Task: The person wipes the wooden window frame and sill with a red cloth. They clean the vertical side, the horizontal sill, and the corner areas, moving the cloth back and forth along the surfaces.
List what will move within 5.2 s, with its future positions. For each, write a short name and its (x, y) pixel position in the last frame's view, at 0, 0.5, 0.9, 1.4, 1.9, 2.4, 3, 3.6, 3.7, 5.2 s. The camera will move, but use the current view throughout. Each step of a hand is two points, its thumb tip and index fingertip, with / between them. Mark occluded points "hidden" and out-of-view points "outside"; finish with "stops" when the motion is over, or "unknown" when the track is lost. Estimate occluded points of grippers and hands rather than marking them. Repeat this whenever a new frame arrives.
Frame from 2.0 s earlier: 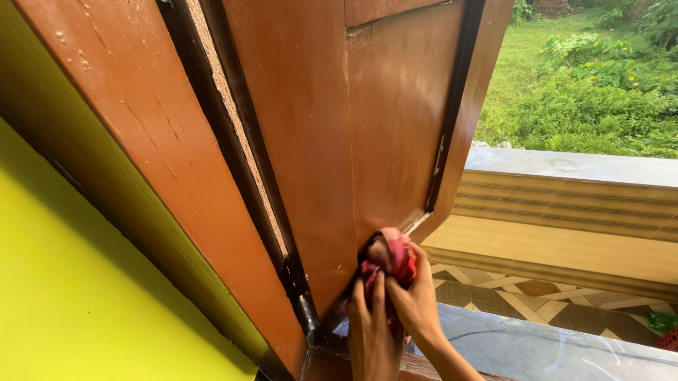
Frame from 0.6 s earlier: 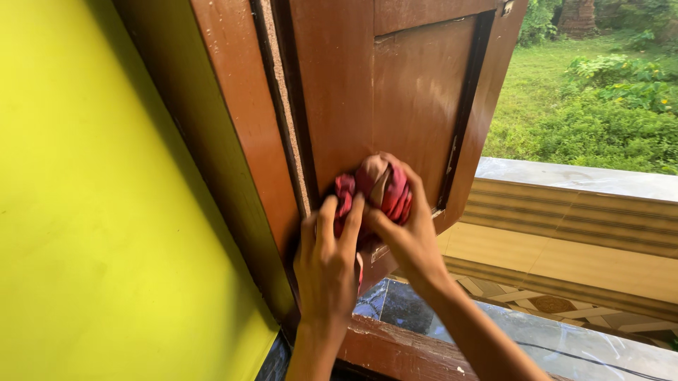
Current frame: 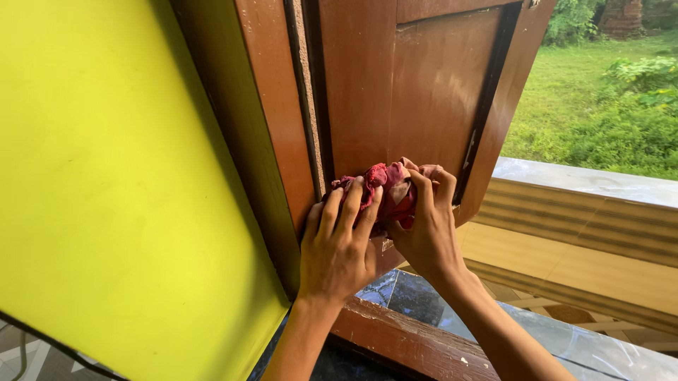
red cloth: (381, 194) (365, 68) (348, 166) (341, 53) (345, 117) (322, 1) (266, 54) outside outside outside
left hand: (366, 234)/(377, 190) (331, 66)/(359, 26) (329, 165)/(350, 132) (313, 67)/(353, 3) (316, 141)/(344, 81) (281, 13)/outside (252, 107)/outside (206, 128)/outside (208, 149)/outside outside
right hand: (387, 219)/(409, 163) (381, 89)/(402, 17) (353, 200)/(366, 125) (371, 75)/outside (358, 147)/(365, 81) (356, 37)/outside (305, 116)/(287, 9) (303, 1)/outside outside outside

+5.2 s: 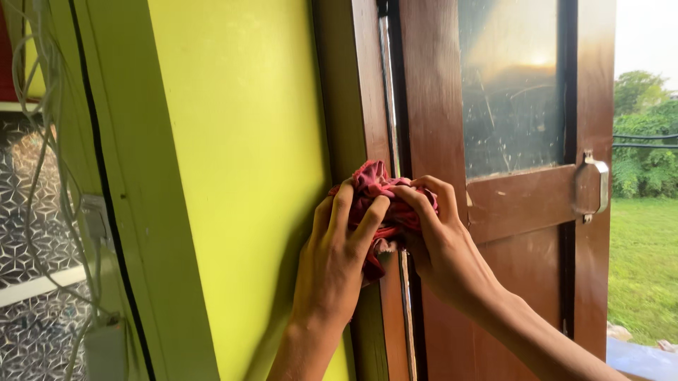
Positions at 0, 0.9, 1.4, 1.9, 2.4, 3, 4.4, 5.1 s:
red cloth: (379, 210) (378, 174) (382, 198) (380, 270) (387, 332) (384, 372) outside outside
left hand: (350, 238)/(382, 191) (359, 198)/(379, 141) (363, 219)/(382, 175) (372, 304)/(383, 253) (381, 372)/(392, 319) outside/(388, 360) outside outside
right hand: (409, 238)/(394, 184) (407, 186)/(395, 133) (407, 226)/(403, 167) (408, 292)/(398, 245) (416, 375)/(405, 317) outside/(403, 353) outside outside

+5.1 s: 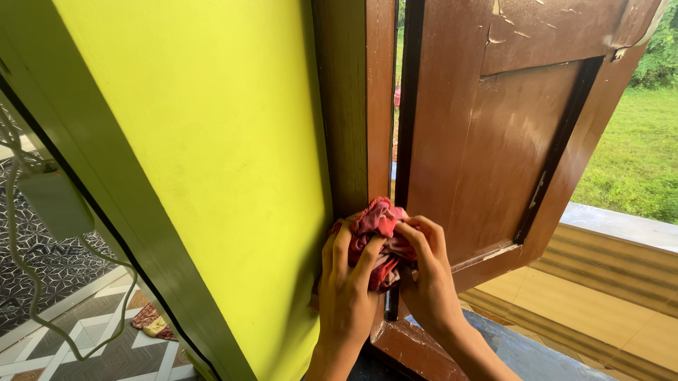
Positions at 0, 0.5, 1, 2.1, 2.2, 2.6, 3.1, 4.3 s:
red cloth: (379, 241) (380, 259) (375, 293) (376, 312) (376, 315) (377, 316) (378, 317) (376, 323)
left hand: (377, 269)/(382, 229) (382, 286)/(371, 246) (369, 313)/(363, 280) (371, 337)/(361, 295) (372, 334)/(363, 294) (360, 333)/(366, 302) (363, 340)/(364, 304) (357, 341)/(366, 312)
right hand: (402, 267)/(396, 222) (404, 282)/(394, 240) (396, 316)/(391, 275) (399, 326)/(386, 284) (400, 329)/(386, 287) (398, 326)/(387, 292) (398, 332)/(386, 295) (399, 338)/(387, 305)

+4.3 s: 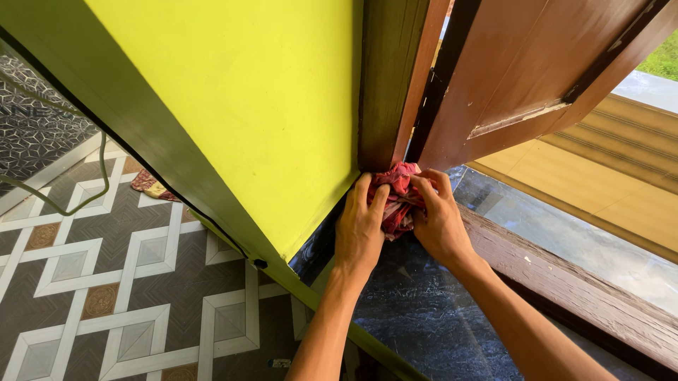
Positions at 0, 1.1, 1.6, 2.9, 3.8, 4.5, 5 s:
red cloth: (396, 197) (407, 182) (416, 153) (407, 175) (409, 165) (411, 148) (404, 189)
left hand: (373, 213)/(386, 184) (386, 212)/(400, 163) (405, 181)/(398, 127) (392, 193)/(393, 143) (402, 190)/(391, 140) (410, 173)/(393, 119) (391, 211)/(391, 172)
right hand: (418, 212)/(410, 179) (432, 198)/(424, 154) (430, 172)/(439, 122) (409, 216)/(427, 145) (416, 188)/(434, 125) (413, 174)/(439, 106) (413, 218)/(421, 165)

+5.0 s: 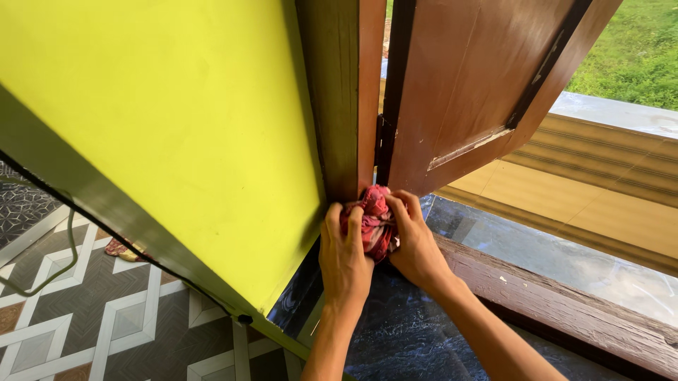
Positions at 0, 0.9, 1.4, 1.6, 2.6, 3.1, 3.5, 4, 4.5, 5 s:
red cloth: (373, 220) (392, 234) (430, 246) (435, 251) (442, 249) (434, 248) (475, 260) (463, 257) (514, 275) (491, 269)
left hand: (364, 243)/(358, 206) (375, 263)/(370, 226) (416, 275)/(425, 232) (415, 277)/(428, 232) (420, 266)/(433, 227) (412, 256)/(428, 220) (450, 263)/(471, 230) (435, 260)/(456, 230) (484, 275)/(509, 248) (460, 274)/(487, 244)
right hand: (386, 246)/(385, 195) (409, 262)/(388, 211) (455, 274)/(434, 232) (459, 276)/(439, 231) (455, 277)/(451, 227) (441, 266)/(440, 219) (483, 280)/(485, 229) (464, 279)/(468, 226) (518, 299)/(526, 250) (493, 289)/(499, 243)

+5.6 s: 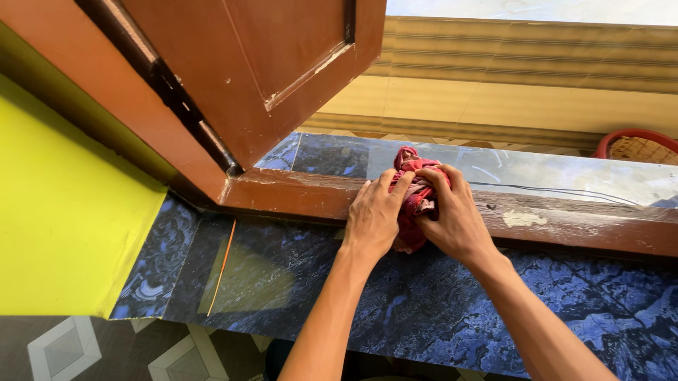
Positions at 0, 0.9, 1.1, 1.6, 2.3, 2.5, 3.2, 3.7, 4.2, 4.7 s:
red cloth: (416, 196) (401, 198) (427, 199) (365, 191) (424, 198) (418, 197) (437, 196) (436, 198) (493, 197) (472, 191)
left hand: (388, 203)/(409, 172) (375, 212)/(392, 177) (403, 211)/(422, 178) (341, 206)/(356, 169) (394, 214)/(410, 173) (391, 216)/(401, 172) (396, 225)/(397, 190) (410, 226)/(408, 198) (428, 225)/(429, 200) (439, 224)/(446, 198)
right hand: (418, 214)/(422, 169) (409, 223)/(405, 177) (439, 225)/(437, 177) (380, 216)/(369, 169) (448, 214)/(440, 171) (442, 217)/(434, 172) (444, 214)/(453, 180) (436, 221)/(442, 186) (496, 218)/(509, 185) (455, 205)/(474, 180)

